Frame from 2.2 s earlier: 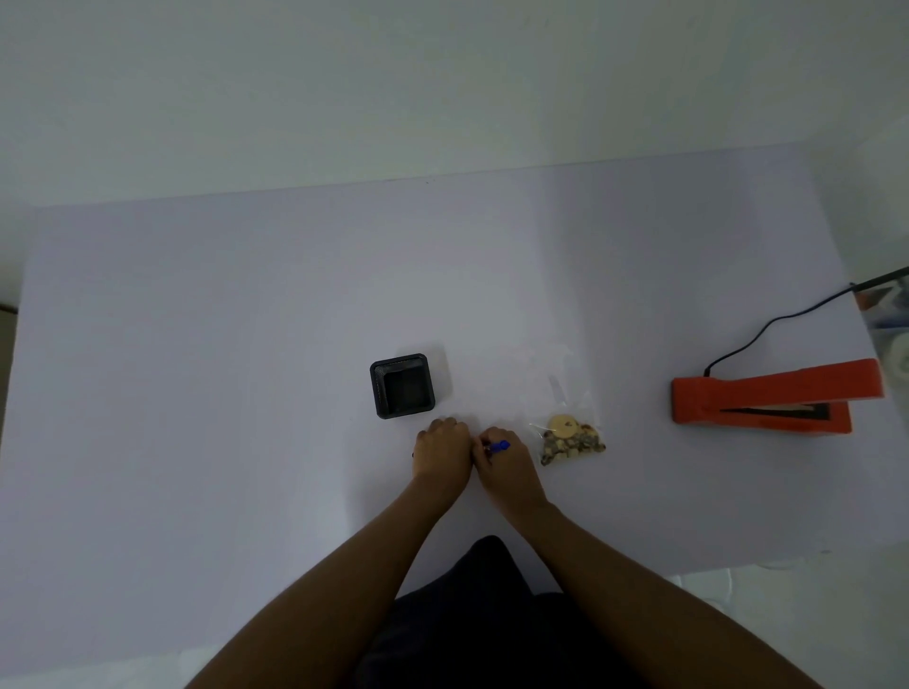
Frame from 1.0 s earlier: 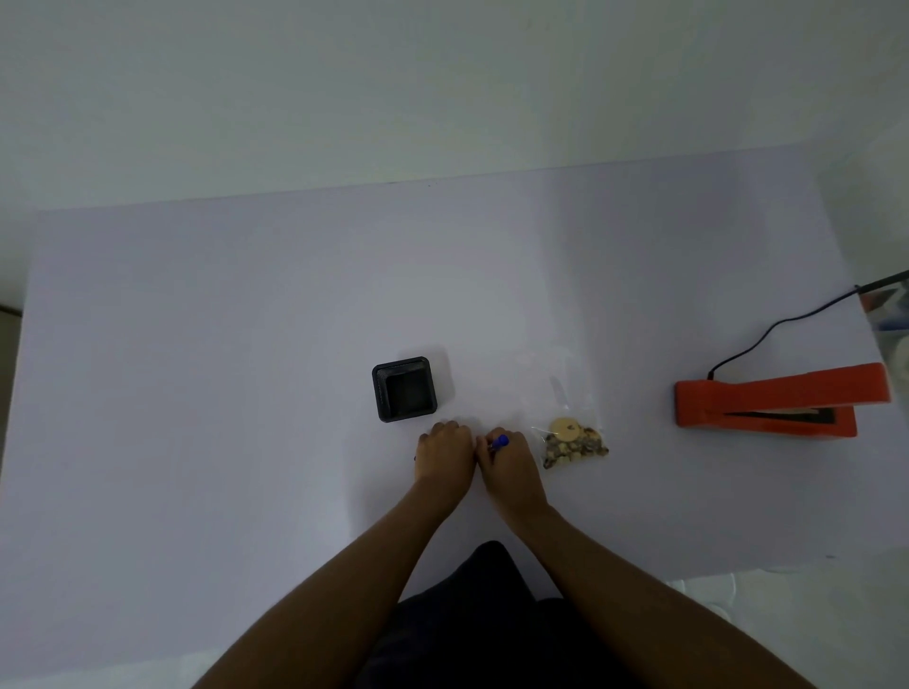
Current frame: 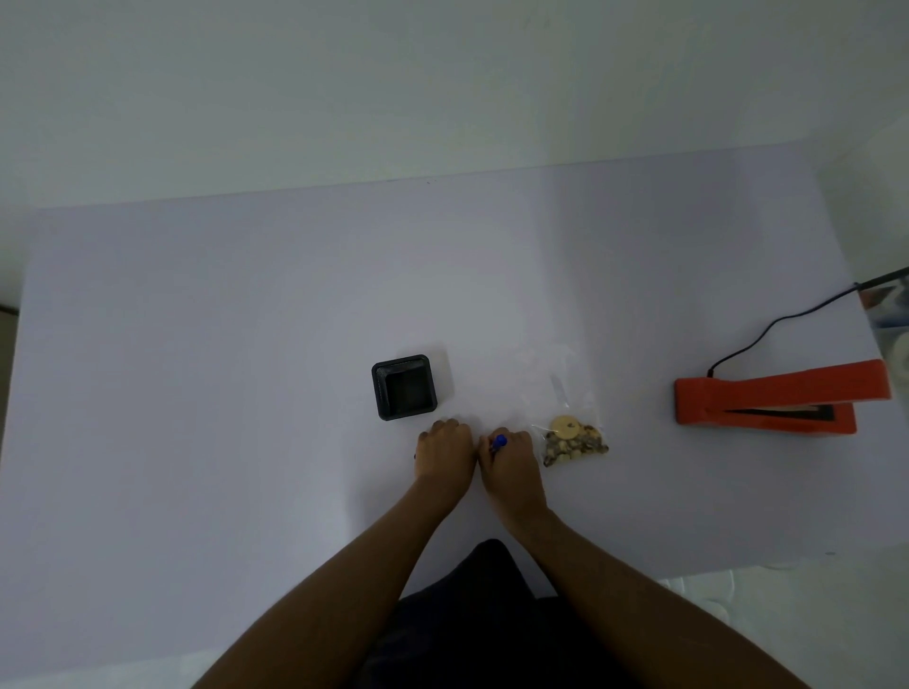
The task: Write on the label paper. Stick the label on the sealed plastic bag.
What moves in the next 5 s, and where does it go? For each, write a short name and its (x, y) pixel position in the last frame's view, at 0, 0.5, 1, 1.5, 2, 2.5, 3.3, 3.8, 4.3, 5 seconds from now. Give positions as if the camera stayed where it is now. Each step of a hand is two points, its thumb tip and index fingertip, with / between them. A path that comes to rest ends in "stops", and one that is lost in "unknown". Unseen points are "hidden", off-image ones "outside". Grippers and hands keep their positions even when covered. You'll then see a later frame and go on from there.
blue marker pen: (497, 445) (502, 452) (506, 449) (513, 404) (506, 399) (520, 394) (420, 358) (391, 379) (396, 375) (373, 261)
small blue pen cap: hidden hidden hidden (429, 412) (428, 412) (442, 408) (366, 366) (352, 376) (376, 359) (356, 243)
black mesh pen holder: (403, 386) (403, 386) (403, 386) (403, 386) (403, 386) (403, 386) (403, 386) (403, 386) (405, 383) (386, 272)
left hand: (464, 437)/(463, 447) (457, 444)/(461, 447) (425, 451)/(419, 454) (409, 407)/(425, 405) (403, 407)/(423, 406) (425, 395)/(458, 425) (348, 344)/(348, 390) (319, 384)/(331, 353) (378, 367)/(372, 364) (364, 261)/(356, 252)
right hand: (486, 436)/(488, 453) (481, 442)/(478, 453) (480, 436)/(483, 450) (523, 364)/(465, 395) (530, 350)/(459, 379) (534, 358)/(469, 390) (456, 350)/(438, 375) (431, 385)/(437, 378) (429, 381)/(431, 379) (420, 283)/(416, 266)

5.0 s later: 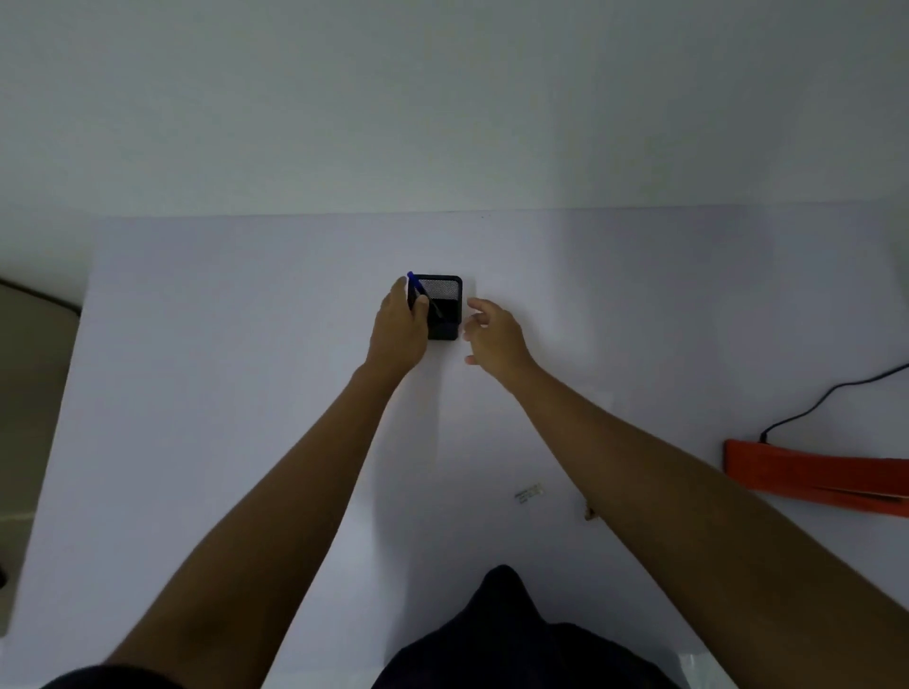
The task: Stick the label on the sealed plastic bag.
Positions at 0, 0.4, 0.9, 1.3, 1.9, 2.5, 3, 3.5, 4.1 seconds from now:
small white label: (528, 493) (528, 493) hidden hidden hidden (541, 495) (535, 481) (596, 449) (597, 445)
clear plastic bag of buttons: (591, 511) (591, 511) (591, 511) (591, 511) (591, 511) (591, 511) (591, 511) (606, 479) (606, 462)
left hand: (420, 298)/(411, 286) (515, 465)/(518, 470) (543, 493)/(529, 485) (537, 498)/(528, 496) (533, 492)/(525, 507) (528, 489)/(522, 500) (519, 478)/(523, 482) (562, 456)/(566, 458) (583, 442)/(574, 443)
right hand: (472, 322)/(468, 303) (556, 434)/(545, 416) (571, 525)/(559, 500) (569, 524)/(561, 497) (566, 523)/(560, 497) (556, 518)/(547, 487) (528, 495)/(543, 466) (605, 454)/(609, 476) (606, 445)/(628, 466)

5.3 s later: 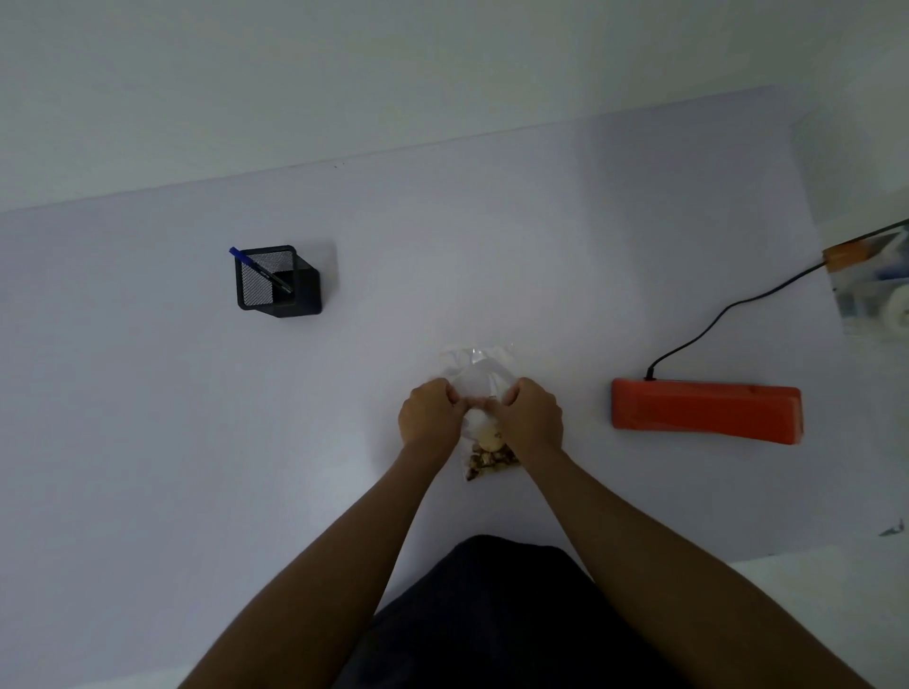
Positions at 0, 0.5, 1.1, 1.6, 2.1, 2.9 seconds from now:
small white label: (479, 403) (483, 401) (486, 401) (483, 403) (474, 393) (450, 249)
clear plastic bag of buttons: (486, 423) (489, 422) (488, 423) (487, 423) (481, 414) (457, 272)
left hand: (469, 396)/(456, 406) (469, 396)/(456, 406) (473, 395)/(450, 404) (457, 394)/(449, 402) (470, 434)/(448, 433) (434, 303)/(427, 309)
right hand: (470, 393)/(507, 408) (499, 397)/(519, 406) (502, 392)/(519, 397) (513, 393)/(519, 392) (518, 433)/(523, 425) (507, 294)/(503, 280)

